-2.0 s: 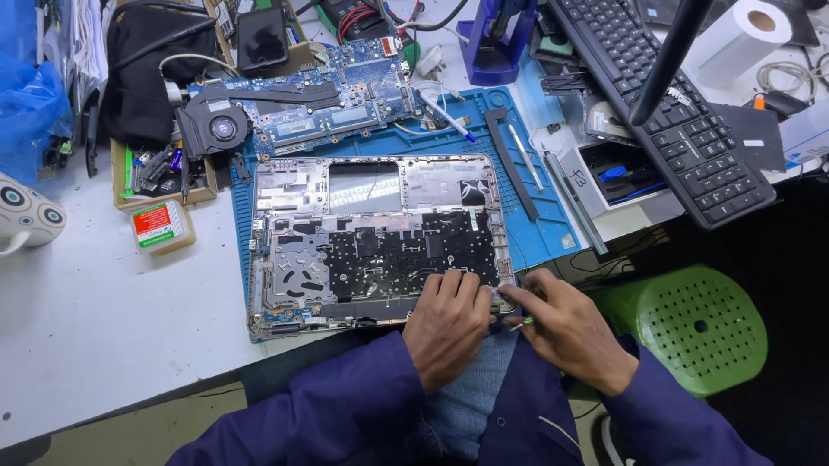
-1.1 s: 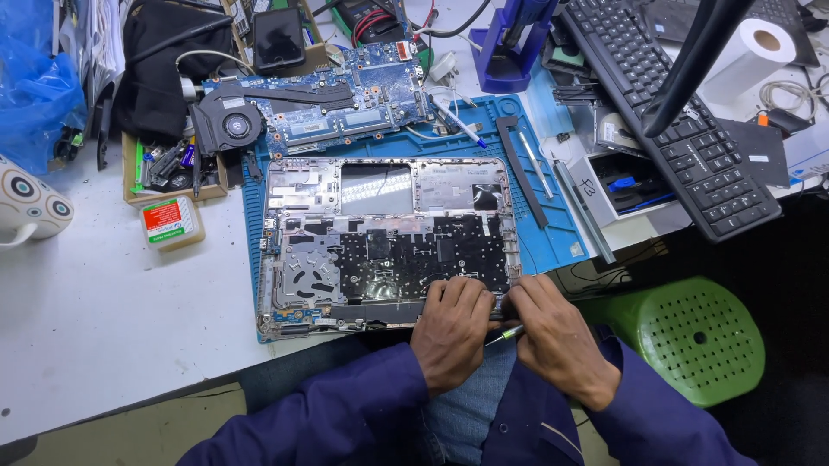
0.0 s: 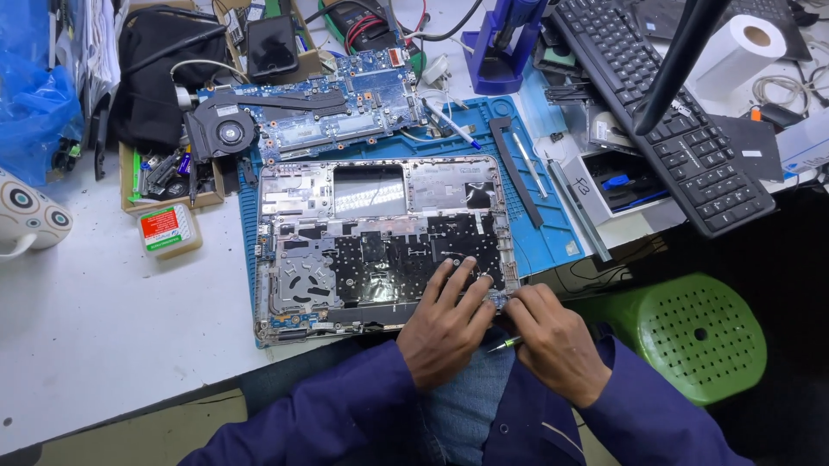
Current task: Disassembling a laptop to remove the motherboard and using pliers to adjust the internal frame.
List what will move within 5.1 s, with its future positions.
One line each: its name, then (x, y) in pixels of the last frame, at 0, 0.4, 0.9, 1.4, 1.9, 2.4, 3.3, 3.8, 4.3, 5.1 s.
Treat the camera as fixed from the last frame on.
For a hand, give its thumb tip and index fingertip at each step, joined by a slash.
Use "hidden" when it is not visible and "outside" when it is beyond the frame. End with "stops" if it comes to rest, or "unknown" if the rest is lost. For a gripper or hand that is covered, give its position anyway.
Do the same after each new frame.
silver laptop chassis frame: (386, 247) (391, 244) (409, 239) (409, 241) (405, 237) (412, 242) (431, 242) (419, 237) (404, 235) (401, 232)
small green screwdriver: (510, 343) (507, 346) (532, 341) (529, 336) (527, 331) (527, 339) (554, 334) hidden hidden (355, 342)
left hand: (486, 316)/(488, 306) (496, 322)/(495, 311) (421, 327)/(431, 300) (291, 342)/(294, 333) (280, 339)/(293, 329) (282, 331)/(279, 345) (296, 331)/(313, 311) (278, 329)/(314, 306) (264, 300)/(273, 291) (260, 310)/(256, 297)
right hand: (532, 322)/(513, 313) (526, 329)/(514, 319) (524, 327)/(515, 308) (512, 331)/(514, 308) (514, 329)/(518, 306) (535, 329)/(526, 317) (531, 316)/(536, 303) unknown

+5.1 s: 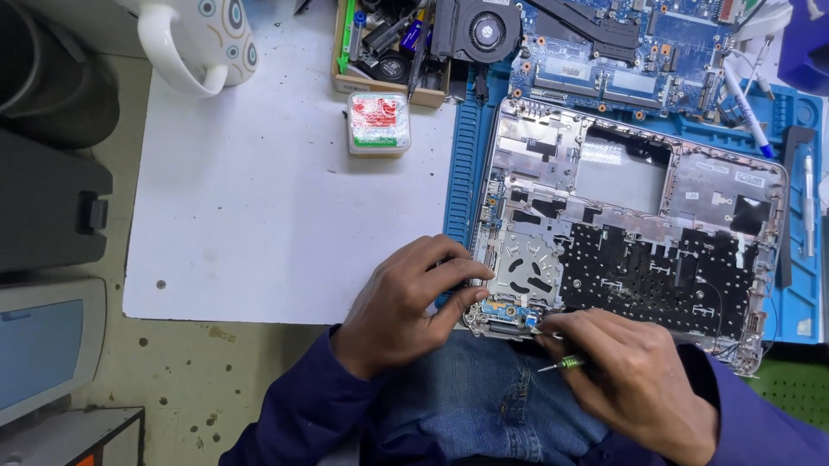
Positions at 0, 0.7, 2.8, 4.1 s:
silver laptop chassis frame: (628, 233) (625, 233) (624, 246) (596, 243)
small green screwdriver: (569, 362) (621, 359) (657, 353) (812, 319)
left hand: (487, 291)/(490, 274) (485, 291)/(489, 274) (396, 74)/(381, 49) (553, 351)/(533, 307)
right hand: (561, 349)/(545, 326) (579, 353)/(584, 347) (647, 381)/(636, 331) (801, 309)/(810, 289)

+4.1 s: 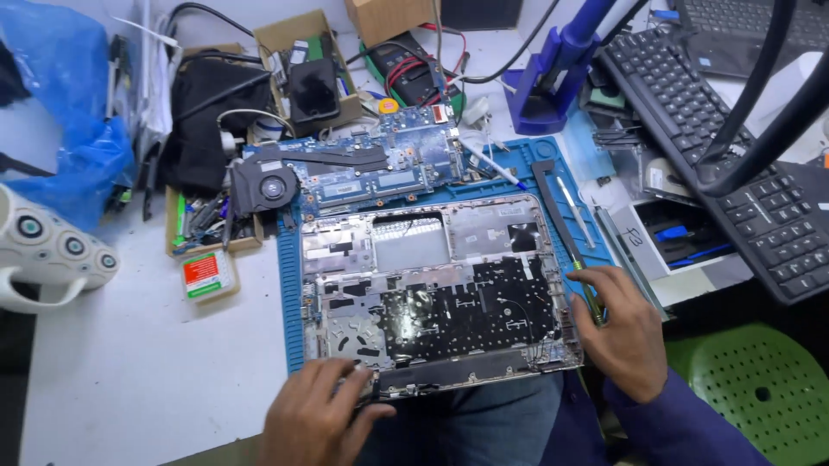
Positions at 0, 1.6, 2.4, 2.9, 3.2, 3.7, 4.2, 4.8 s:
silver laptop chassis frame: (434, 298) hidden (535, 227) (418, 291) (436, 291) stops
small green screwdriver: (592, 302) (564, 288) stops
blue motherboard with cooling fan: (356, 163) (356, 163) (356, 163) (356, 163) (356, 163) (372, 166) (364, 160) (327, 90)
right hand: (575, 297)/(571, 280) outside outside outside (520, 455)/(509, 430) (487, 416)/(475, 370) (489, 410)/(468, 363) (530, 380)/(471, 358)

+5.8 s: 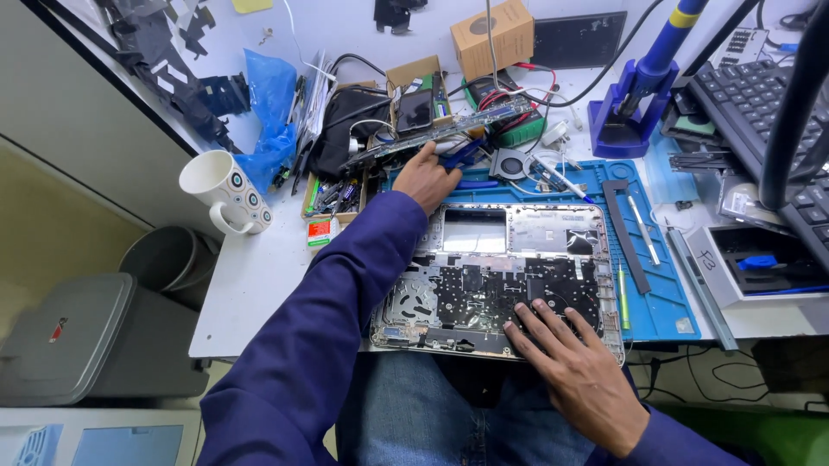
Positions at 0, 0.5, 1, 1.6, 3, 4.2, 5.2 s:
silver laptop chassis frame: (499, 280) (499, 280) (499, 280) (499, 280) (470, 293) stops
blue motherboard with cooling fan: (440, 135) (443, 141) (438, 160) stops
blue-handled pliers: (461, 154) (473, 163) (473, 143) (465, 337) (696, 360) (654, 358) (654, 361)
left hand: (438, 178)/(441, 183) (440, 168)/(443, 183) (445, 142)/(442, 143) (477, 323)/(476, 322) (578, 392)/(572, 392) (577, 384)/(557, 392) (586, 352)/(590, 343)
right hand: (551, 373)/(506, 323) (547, 376)/(506, 325) (529, 369)/(502, 324) (516, 370)/(531, 290) (776, 411)/(718, 328) (717, 424)/(663, 326) (707, 406)/(669, 333)

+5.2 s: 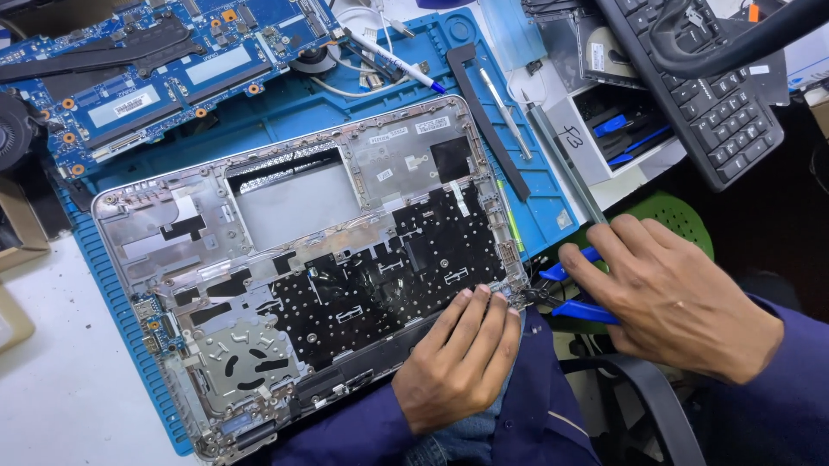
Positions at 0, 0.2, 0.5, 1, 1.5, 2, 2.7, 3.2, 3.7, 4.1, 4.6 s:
left hand: (518, 337)/(516, 319) (516, 351)/(509, 342) (511, 352)/(500, 351) (510, 356)/(500, 353) (510, 355)/(499, 353) (509, 340)/(510, 307) (486, 355)/(500, 332) stops
right hand: (612, 311)/(574, 254) (608, 334)/(572, 253) (612, 327)/(573, 257) (624, 311)/(578, 261) (626, 307)/(581, 260) (608, 311)/(569, 246) (600, 310)/(558, 250) (594, 314)/(557, 249) (601, 317)/(556, 250) (598, 317)/(560, 252) (583, 310)/(562, 250)

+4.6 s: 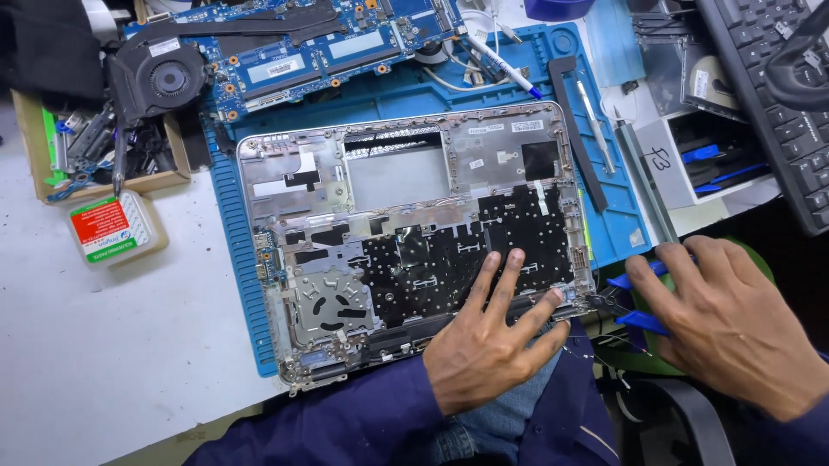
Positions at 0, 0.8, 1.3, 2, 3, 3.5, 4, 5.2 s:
silver laptop chassis frame: (417, 242) (411, 244) (408, 245) (404, 249) (402, 248) (402, 247) (407, 247) (434, 251)
blue-handled pliers: (627, 302) (627, 303) (628, 302) (628, 304) (629, 304) (629, 303) (674, 291) (613, 243)
left hand: (549, 347)/(565, 325) (547, 351)/(565, 326) (550, 352)/(566, 327) (548, 348)/(567, 326) (549, 349)/(564, 327) (547, 348)/(564, 327) (546, 345)/(549, 331) (510, 448)/(517, 382)
right hand: (648, 325)/(639, 263) (631, 326)/(640, 266) (656, 334)/(639, 269) (642, 329)/(642, 272) (652, 325)/(649, 280) (653, 312)/(649, 279) (708, 312)/(682, 255) (591, 261)/(617, 202)

